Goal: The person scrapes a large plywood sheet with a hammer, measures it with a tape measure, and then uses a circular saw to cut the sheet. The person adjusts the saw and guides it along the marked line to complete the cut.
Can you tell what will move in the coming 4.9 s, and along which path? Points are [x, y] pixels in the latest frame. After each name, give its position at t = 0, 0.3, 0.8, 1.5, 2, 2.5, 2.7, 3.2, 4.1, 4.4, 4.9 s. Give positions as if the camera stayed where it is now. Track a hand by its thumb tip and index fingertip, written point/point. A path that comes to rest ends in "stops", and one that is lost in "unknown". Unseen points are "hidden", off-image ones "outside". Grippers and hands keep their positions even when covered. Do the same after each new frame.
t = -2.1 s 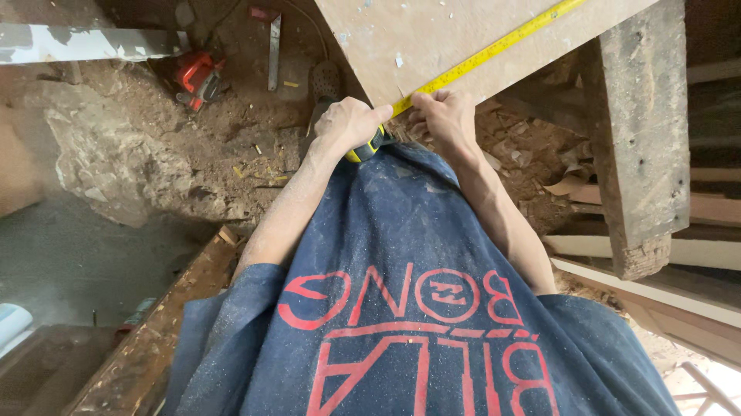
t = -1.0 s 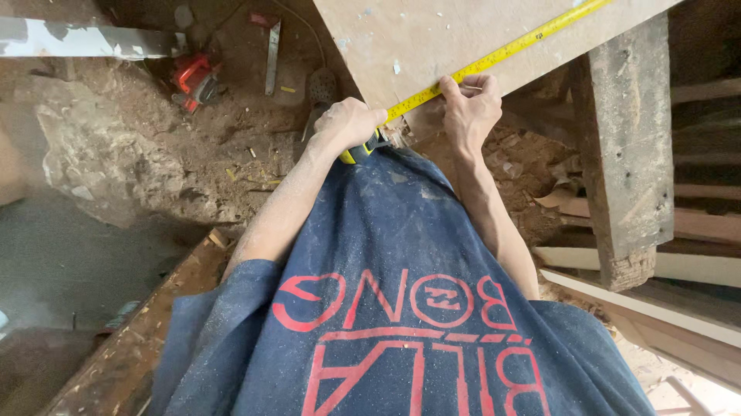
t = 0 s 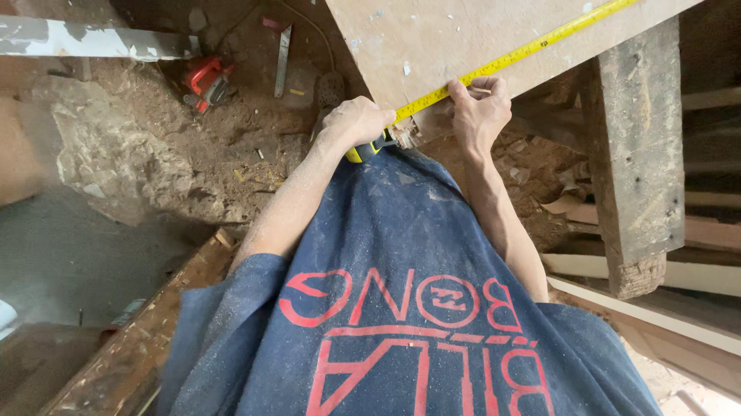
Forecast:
yellow and black tape measure: [366, 148] [365, 150] [365, 150] [368, 155] [358, 156] [371, 155] [372, 153] [370, 145] [376, 149] [372, 147] [415, 162]
left hand: [391, 115]/[376, 121] [389, 117]/[375, 124] [390, 117]/[375, 125] [395, 115]/[375, 121] [389, 118]/[364, 126] [401, 112]/[371, 121] [400, 113]/[370, 120] [402, 110]/[368, 114] [400, 109]/[363, 113] [397, 114]/[355, 117] [437, 118]/[408, 136]
right hand: [455, 82]/[472, 86] [458, 81]/[473, 86] [459, 81]/[474, 85] [447, 85]/[471, 83] [439, 92]/[457, 84] [429, 98]/[445, 89] [430, 98]/[445, 91] [428, 97]/[440, 90] outside outside outside

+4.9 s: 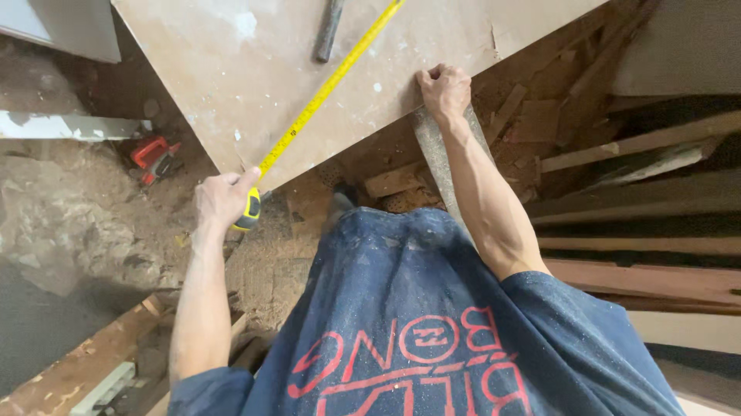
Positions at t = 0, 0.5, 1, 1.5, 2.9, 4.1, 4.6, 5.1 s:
yellow and black tape measure: [248, 209] [387, 105] [381, 104] [383, 109] [359, 113] [552, 13] [518, 39] [505, 51]
left hand: [258, 170]/[245, 187] [411, 65]/[381, 74] [407, 73]/[382, 75] [399, 72]/[378, 75] [392, 82]/[365, 89] outside outside/[520, 17] [544, 9]/[504, 28]
right hand: [421, 72]/[430, 75] [419, 69]/[426, 75] [423, 71]/[428, 76] [424, 69]/[430, 75] [554, 38]/[582, 2] [529, 57]/[566, 18] [532, 48]/[578, 8] [531, 55]/[578, 10]

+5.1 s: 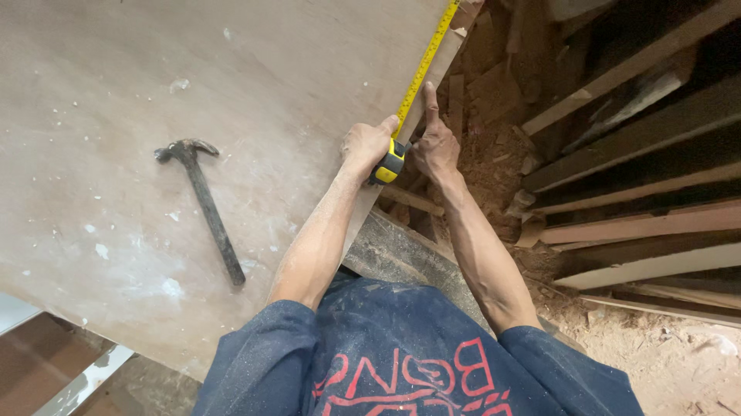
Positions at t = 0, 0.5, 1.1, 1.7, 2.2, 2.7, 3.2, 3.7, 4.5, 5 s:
yellow and black tape measure: [389, 163] [388, 158] [408, 124] [371, 248] [335, 323] [220, 300] [226, 307] stops
left hand: [396, 119]/[376, 140] [394, 120]/[378, 138] [398, 84]/[395, 113] [334, 246]/[343, 246] [244, 382]/[227, 402] [247, 384]/[240, 370] [216, 348]/[215, 340] [211, 349]/[211, 339] [253, 390]/[258, 384] outside
right hand: [419, 139]/[433, 85] [415, 138]/[431, 84] [418, 137]/[430, 86] [359, 279]/[357, 266] [321, 339]/[325, 335] [212, 336]/[212, 310] [226, 358]/[217, 356] [246, 361]/[244, 356] [245, 360]/[246, 353] [151, 381]/[135, 357]

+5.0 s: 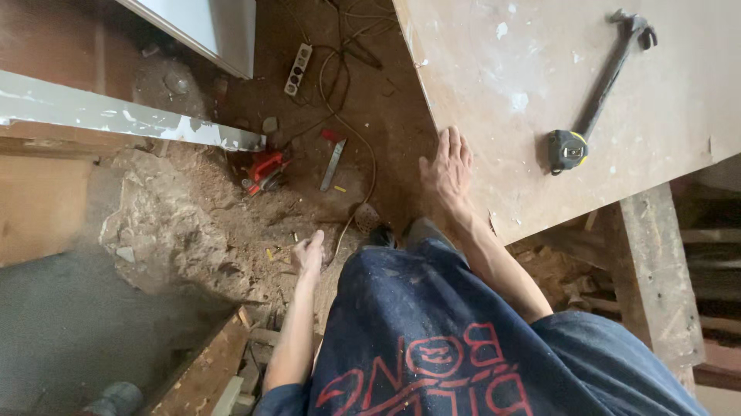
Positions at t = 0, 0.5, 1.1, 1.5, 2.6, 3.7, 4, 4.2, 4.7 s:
left hand: [321, 230]/[322, 243] [310, 186]/[311, 197] [262, 96]/[266, 112] [250, 69]/[259, 95] outside outside outside outside outside
right hand: [421, 159]/[446, 128] [373, 83]/[388, 48] outside outside outside outside outside outside outside

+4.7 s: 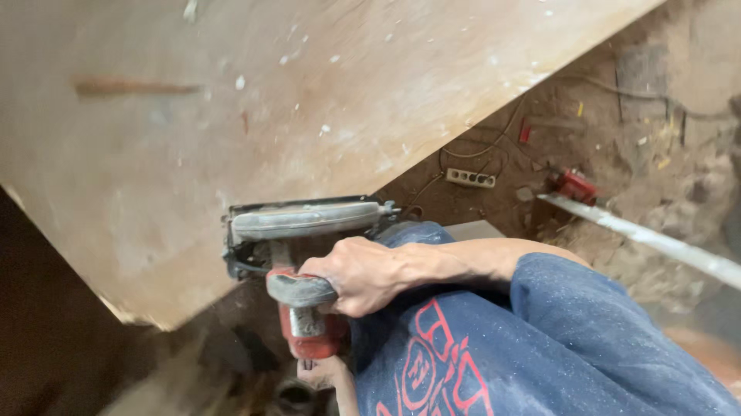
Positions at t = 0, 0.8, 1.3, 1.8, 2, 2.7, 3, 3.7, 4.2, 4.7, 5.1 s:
red and grey circular saw: [303, 266] [333, 253] [327, 371] [366, 403] [377, 395] [345, 376] [261, 365] [214, 315] [241, 268] [236, 258] [239, 246]
left hand: [305, 339]/[297, 344] [208, 214]/[202, 207] [283, 270]/[288, 255] [329, 291]/[333, 288] [318, 302]/[324, 300] [234, 330]/[247, 325] [164, 288]/[168, 275] [136, 277]/[134, 253] [137, 269]/[140, 245] [115, 258]/[119, 243] [126, 263]/[158, 246]
right hand: [330, 308]/[304, 283] [290, 315]/[302, 275] outside/[303, 397] outside outside [307, 391]/[330, 385] [225, 390]/[239, 387] [154, 340]/[190, 331] [182, 280]/[204, 276] [157, 267]/[187, 273] [152, 266]/[195, 265]

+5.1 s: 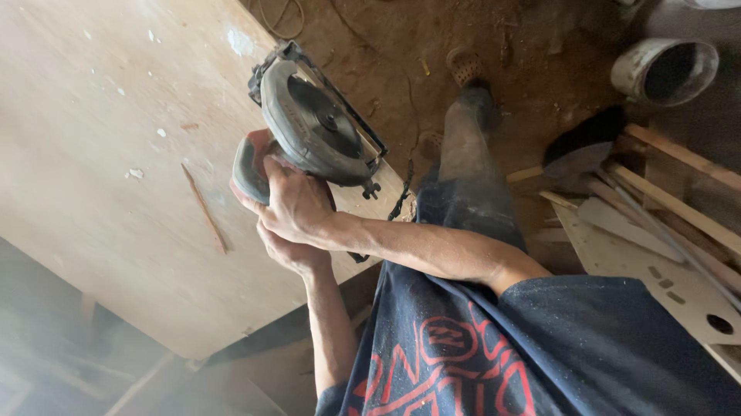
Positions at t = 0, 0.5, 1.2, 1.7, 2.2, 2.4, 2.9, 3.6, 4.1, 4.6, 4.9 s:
red and grey circular saw: [301, 133] [300, 141] [306, 135] [302, 138] [299, 142] [296, 139] [293, 141] [297, 140] [283, 165] [286, 166] [287, 156]
left hand: [265, 225]/[265, 201] [285, 188]/[287, 170] [282, 172]/[292, 175] [281, 174]/[288, 174] [280, 173]/[289, 176] [277, 173]/[288, 177] [273, 170]/[285, 176] [281, 167]/[285, 167] [287, 164]/[294, 162] [282, 170]/[291, 160] [287, 173]/[290, 161]
right hand: [246, 202]/[268, 168] [339, 190]/[334, 175] [375, 175]/[355, 197] [358, 201]/[377, 202] [370, 186]/[378, 127] [365, 189]/[378, 130] [361, 188]/[377, 129] [369, 178]/[375, 123] [362, 202]/[361, 180] [360, 193]/[376, 182] [360, 177]/[386, 167]

